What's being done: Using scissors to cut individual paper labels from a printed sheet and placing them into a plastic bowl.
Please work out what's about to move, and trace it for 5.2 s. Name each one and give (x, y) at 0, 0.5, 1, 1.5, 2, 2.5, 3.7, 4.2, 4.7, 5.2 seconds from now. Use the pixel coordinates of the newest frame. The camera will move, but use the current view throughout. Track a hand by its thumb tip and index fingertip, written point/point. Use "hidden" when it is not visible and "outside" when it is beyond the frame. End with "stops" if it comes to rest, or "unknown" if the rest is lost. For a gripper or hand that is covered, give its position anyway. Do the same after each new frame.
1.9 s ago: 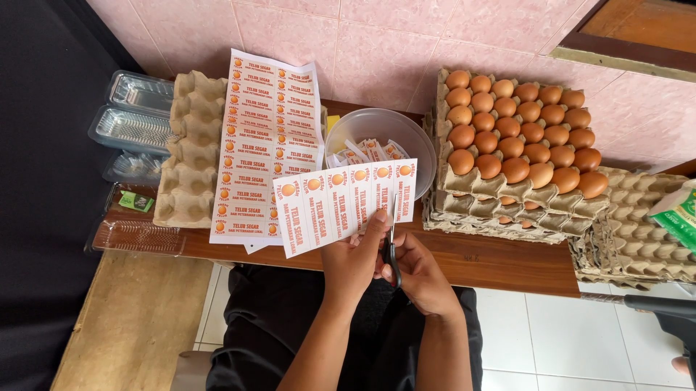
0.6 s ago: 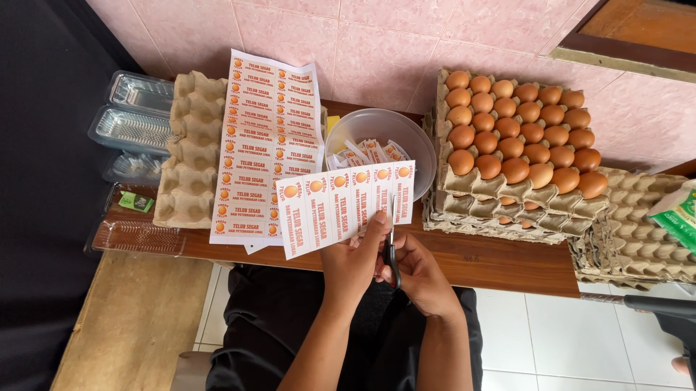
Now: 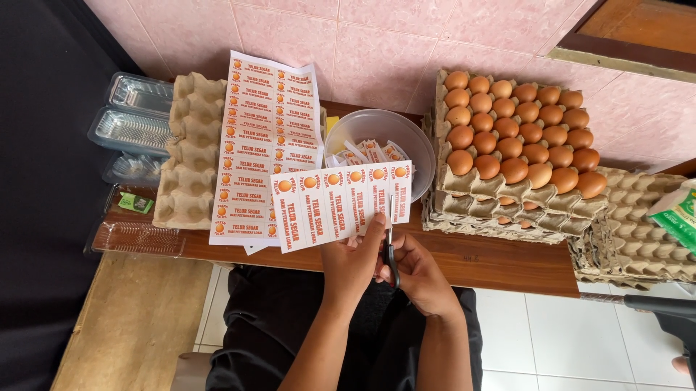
strip of printed labels: (336, 204) (345, 211) (359, 214) stops
left hand: (380, 206)/(361, 201) (384, 208)/(366, 202) (394, 208)/(381, 206) (395, 211)/(387, 215) (392, 212)/(385, 217) (389, 213)/(384, 218) (390, 209)/(389, 220) (390, 210)/(388, 224) (389, 210)/(389, 226) (390, 213)/(392, 231)
right hand: (380, 270)/(388, 255) (376, 268)/(384, 247) (384, 259)/(388, 234) (387, 258)/(389, 233) (383, 259)/(387, 238) (379, 260)/(383, 241) stops

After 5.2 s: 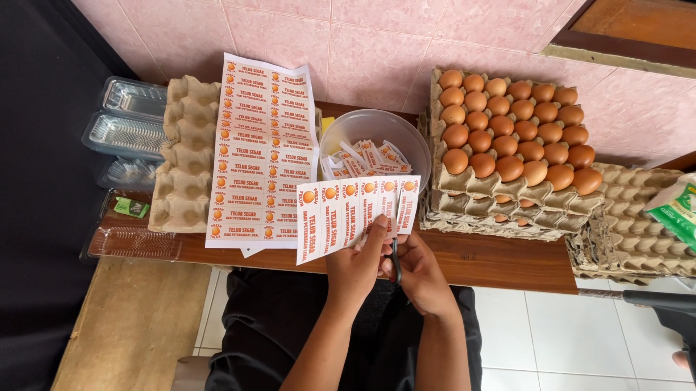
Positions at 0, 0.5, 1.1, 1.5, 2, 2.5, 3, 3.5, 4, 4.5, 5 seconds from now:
black-handled scissors: (394, 240) (395, 239) (398, 240) (404, 245) stops
left hand: (384, 213)/(388, 231) (385, 213)/(389, 233) (389, 210)/(388, 221) (398, 219)/(388, 215) (403, 223)/(383, 208) (399, 222)/(386, 209) (400, 224)/(393, 216) (400, 220)/(393, 215) (399, 220)/(394, 218) (402, 225)/(396, 220) (402, 225)/(398, 223)
right hand: (378, 261)/(383, 244) (377, 261)/(383, 245) (377, 257)/(382, 228) (384, 256)/(391, 210) (387, 253)/(390, 229) (384, 253)/(390, 237) stops

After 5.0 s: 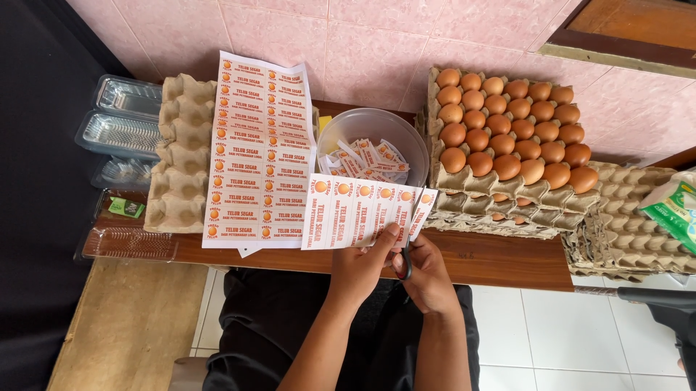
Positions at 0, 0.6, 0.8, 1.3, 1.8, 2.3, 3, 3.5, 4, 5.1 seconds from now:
black-handled scissors: (405, 242) (405, 242) (405, 242) (405, 242) (405, 242) (405, 242) (405, 243) (405, 243) (405, 242) (377, 233)
strip of printed labels: (359, 213) (359, 212) (359, 213) (360, 212) (360, 211) (360, 213) (360, 213) (360, 212) (360, 212) (261, 208)
single paper label: (422, 214) (422, 215) (422, 215) (422, 214) (422, 214) (422, 215) (422, 216) (422, 216) (422, 215) (384, 214)
left hand: (401, 224)/(396, 222) (403, 226)/(398, 224) (401, 226)/(396, 224) (400, 224)/(397, 227) (399, 225)/(396, 230) (399, 228)/(395, 232) (401, 229)/(398, 236) (400, 229)/(400, 240) (400, 224)/(402, 246) (308, 200)/(302, 202)
right hand: (384, 254)/(389, 240) (385, 254)/(389, 242) (385, 254)/(389, 242) (385, 253)/(389, 240) (385, 253)/(389, 240) (386, 254)/(390, 241) (384, 254)/(388, 239) (385, 253)/(389, 240) (384, 253)/(389, 240) (365, 253)/(364, 243)

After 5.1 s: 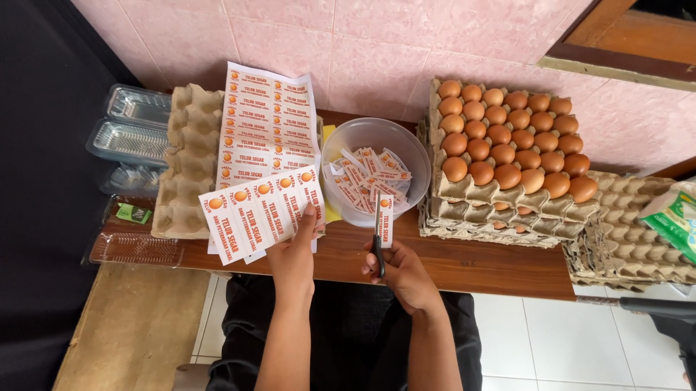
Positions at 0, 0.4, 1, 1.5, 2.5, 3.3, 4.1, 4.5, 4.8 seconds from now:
black-handled scissors: (377, 238) (369, 213) (386, 201) (389, 217) (374, 237) stops
strip of printed labels: (264, 213) (269, 211) (307, 214) (329, 207) (299, 209) (308, 213) (323, 204) (327, 202) (331, 202)
single paper label: (385, 219) (376, 192) hidden hidden hidden hidden hidden hidden hidden
left hand: (311, 205)/(305, 207) (318, 204)/(308, 206) (349, 218)/(343, 218) (364, 227)/(362, 235) (336, 214)/(315, 194) (340, 212)/(327, 196) (359, 216)/(333, 191) (363, 216)/(337, 192) (366, 216)/(344, 192)
right hand: (366, 258)/(364, 248) (360, 235)/(371, 199) (365, 226)/(373, 205) (365, 239)/(377, 220) (369, 263)/(374, 249) (364, 270)/(375, 253) (364, 272)/(374, 251) (362, 267)/(375, 247) (364, 266)/(376, 249)

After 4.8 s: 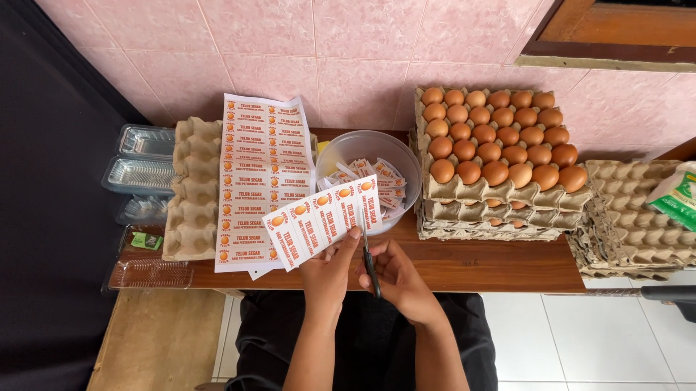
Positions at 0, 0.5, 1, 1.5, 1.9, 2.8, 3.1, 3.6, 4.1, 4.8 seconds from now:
strip of printed labels: (324, 220) (330, 222) (334, 223) (333, 222) (335, 223) stops
left hand: (357, 230)/(336, 210) (363, 234)/(344, 215) (363, 235)/(348, 219) (362, 236)/(347, 218) (364, 236)/(346, 218) (367, 236)/(345, 212) (367, 237)/(347, 214) (369, 237)/(352, 217) (370, 238)/(358, 221) (371, 239)/(355, 216)
right hand: (362, 279)/(373, 262) (367, 279)/(374, 263) (367, 282)/(375, 262) (367, 281)/(375, 263) (368, 282)/(376, 264) (372, 283)/(378, 264) stops

